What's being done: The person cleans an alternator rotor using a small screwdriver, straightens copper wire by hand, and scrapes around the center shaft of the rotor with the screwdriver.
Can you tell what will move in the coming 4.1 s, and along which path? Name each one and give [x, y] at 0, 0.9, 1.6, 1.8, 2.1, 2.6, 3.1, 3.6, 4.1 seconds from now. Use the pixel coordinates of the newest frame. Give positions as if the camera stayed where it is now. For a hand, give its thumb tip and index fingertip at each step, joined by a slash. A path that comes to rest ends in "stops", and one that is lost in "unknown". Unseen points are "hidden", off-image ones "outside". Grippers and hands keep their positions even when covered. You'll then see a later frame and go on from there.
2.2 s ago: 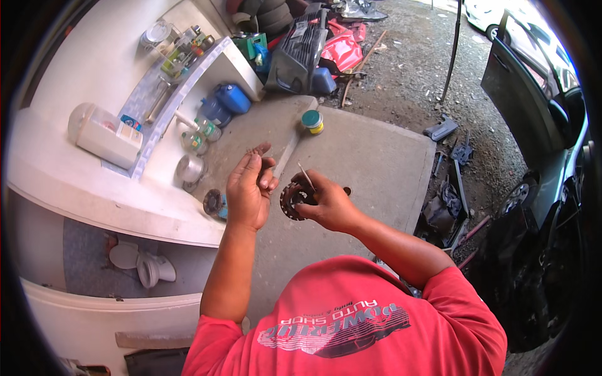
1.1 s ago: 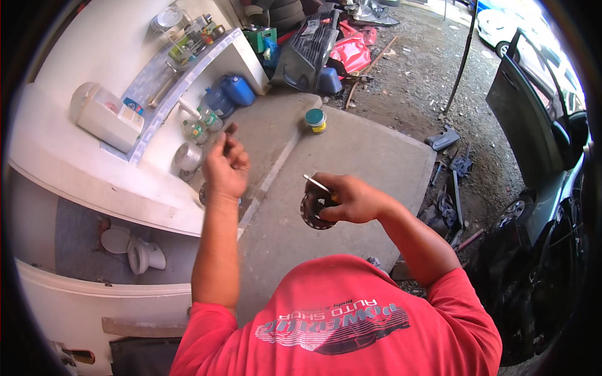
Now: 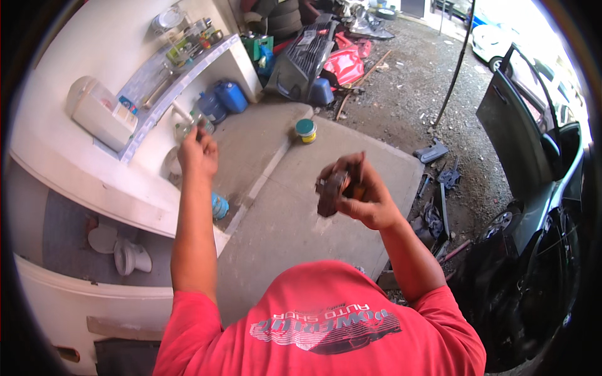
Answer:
round rotor with copper windings: [332, 191] [389, 130] [349, 175] [358, 162] [349, 160] [351, 201] [331, 200] [327, 205] [322, 254]
small orange-handled screwdriver: [359, 183] [402, 152] [370, 184] [375, 167] [369, 173] [368, 185] [352, 187] [338, 170] [319, 216]
thin copper wire: [199, 127] [310, 206] [298, 104] [336, 158] [300, 152] [205, 89] [281, 152] [301, 180] [327, 179]
left hand: [193, 125]/[203, 121] [310, 228]/[320, 213] [291, 103]/[310, 102] [334, 165]/[355, 158] [298, 151]/[324, 152] [197, 89]/[223, 78] [263, 151]/[297, 150] [297, 180]/[310, 189] [323, 173]/[332, 180]
right hand: [339, 204]/[333, 170] [389, 129]/[393, 119] [349, 177]/[355, 161] [353, 165]/[361, 150] [348, 160]/[354, 149] [355, 206]/[346, 177] [337, 182]/[313, 150] [320, 194]/[307, 166] [322, 228]/[310, 200]

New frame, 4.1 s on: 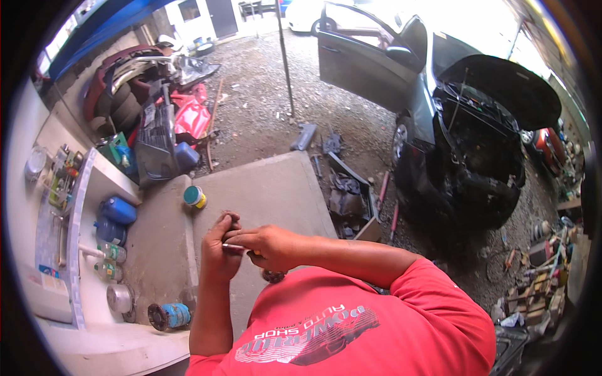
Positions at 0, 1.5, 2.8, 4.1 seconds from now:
round rotor with copper windings: [273, 274] hidden [344, 263] [349, 137]
small orange-handled screwdriver: [245, 249] [302, 204] [339, 273] hidden
thin copper wire: [229, 218] [293, 218] hidden hidden
left hand: [222, 216]/[233, 215] [293, 223]/[292, 219] [297, 322]/[293, 323] [354, 131]/[358, 132]
right hand: [255, 256]/[229, 243] [301, 218]/[300, 213] [342, 260]/[345, 265] [368, 132]/[365, 134]

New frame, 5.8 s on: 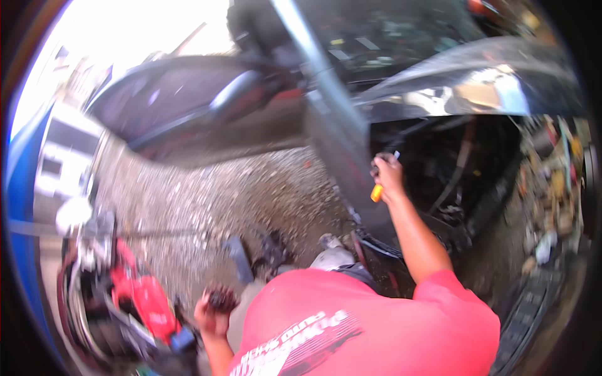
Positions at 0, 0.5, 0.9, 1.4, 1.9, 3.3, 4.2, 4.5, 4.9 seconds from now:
round rotor with copper windings: [221, 300] [197, 337] [181, 375] outside outside outside outside stops
small orange-handled screwdriver: [380, 186] [239, 321] outside outside outside outside stops
left hand: [207, 299]/[215, 281] [193, 348]/[190, 319] outside/[176, 363] outside outside outside outside stops
right hand: [375, 160]/[375, 159] [221, 319]/[218, 311] outside/[204, 375] outside outside outside outside outside outside

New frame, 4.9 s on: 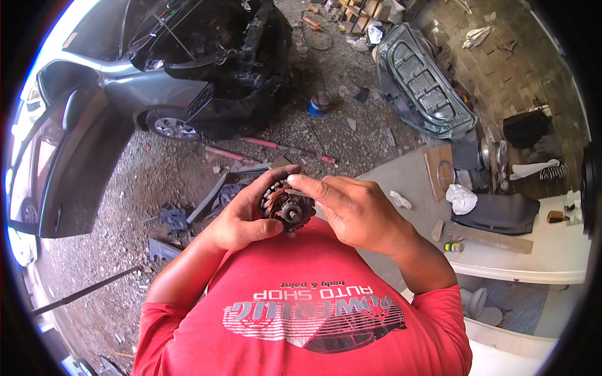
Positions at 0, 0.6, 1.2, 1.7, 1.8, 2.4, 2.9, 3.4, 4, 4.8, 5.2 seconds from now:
round rotor with copper windings: [288, 208] [310, 221] [401, 282] [395, 279] [399, 278] [396, 290] [422, 290] [402, 299] [408, 327] [422, 311] [411, 322]
small orange-handled screwdriver: [302, 194] [342, 211] [399, 292] [400, 286] [409, 270] [435, 265] [463, 257] [424, 282] hidden hidden [472, 265]
thin copper wire: hidden hidden [399, 259] [441, 256] [447, 245] [416, 235] [438, 255] [476, 231] [448, 267] [456, 239] [447, 288]
left hand: [282, 229]/[295, 166] [312, 227]/[326, 210] [400, 262]/[388, 261] [451, 262]/[439, 263] [459, 257]/[448, 256] [414, 259]/[423, 252] [421, 260]/[423, 254] [502, 265]/[502, 257] [426, 265]/[440, 252] [443, 239]/[462, 221] [455, 309]/[459, 280]
right hand: [323, 200]/[299, 178] [338, 204]/[323, 186] [405, 278]/[409, 264] [404, 267]/[399, 266] [407, 266]/[402, 269] [418, 265]/[416, 267] [456, 263]/[455, 262] [431, 260]/[420, 262] [472, 271]/[467, 265] [465, 263]/[461, 256] [488, 241]/[478, 240]

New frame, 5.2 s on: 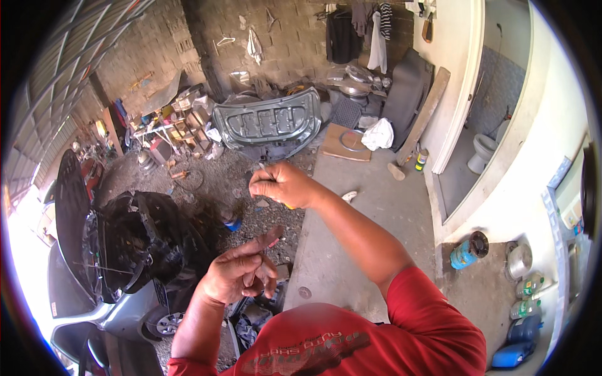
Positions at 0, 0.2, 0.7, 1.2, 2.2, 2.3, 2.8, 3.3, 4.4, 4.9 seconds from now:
round rotor with copper windings: [305, 292] [309, 289] [309, 271] [331, 281] [301, 257] [305, 261] [313, 253] [293, 239] [281, 270] [292, 271]
small orange-handled screwdriver: [287, 204] [277, 233] hidden hidden [294, 254] [266, 231] [298, 224] [297, 224] [282, 250] [287, 266]
thin copper wire: [262, 249] [213, 201] [180, 202] [168, 199] [176, 193] [193, 197] [246, 221] [201, 163] [204, 213] [212, 221]
left hand: [251, 259]/[271, 231] [201, 214]/[223, 181] [187, 207]/[182, 183] [171, 223]/[195, 175] [188, 194]/[185, 172] [194, 197]/[189, 175] [237, 223]/[257, 228] [198, 161]/[214, 153] [216, 211]/[204, 195] [175, 233]/[216, 198]
right hand: [251, 187]/[256, 194] [250, 217]/[253, 232] [264, 243]/[277, 241] [249, 216]/[256, 226] [254, 245]/[266, 254] [256, 237]/[268, 244] [258, 212]/[272, 222] [266, 208]/[274, 221] [272, 256]/[278, 260] [253, 258]/[263, 269]

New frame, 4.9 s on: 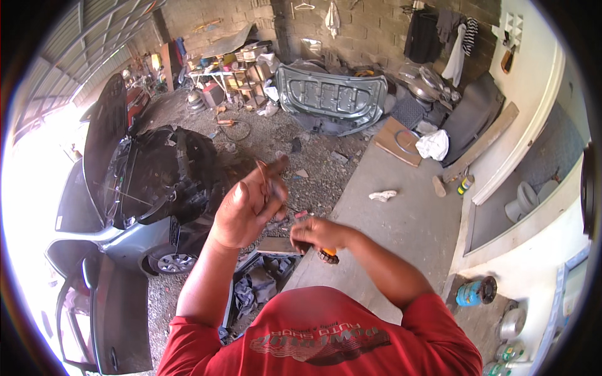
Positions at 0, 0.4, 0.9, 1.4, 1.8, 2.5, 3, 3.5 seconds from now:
round rotor with copper windings: [327, 256] [303, 234] [311, 238] [305, 245] [297, 239] [315, 211] [319, 215] [325, 229]
small orange-handled screwdriver: [325, 249] [320, 195] [310, 213] [333, 252] [314, 253] [336, 243] [334, 245] [332, 247]
thin copper wire: [265, 180] [292, 230] [294, 219] [284, 235] [279, 233] [276, 239] [277, 232] hidden
left hand: [228, 186]/[280, 159] [286, 235]/[292, 225] [312, 222]/[279, 194] [280, 237]/[311, 234] [270, 231]/[304, 233] [276, 236]/[290, 254] [269, 226]/[282, 243] [317, 267]/[321, 272]
right hand: [293, 231]/[298, 245] [306, 205]/[313, 212] [303, 222]/[307, 227] [318, 236]/[305, 236] [301, 240]/[287, 236] [306, 211]/[312, 201] [313, 210]/[318, 200] [325, 212]/[323, 225]

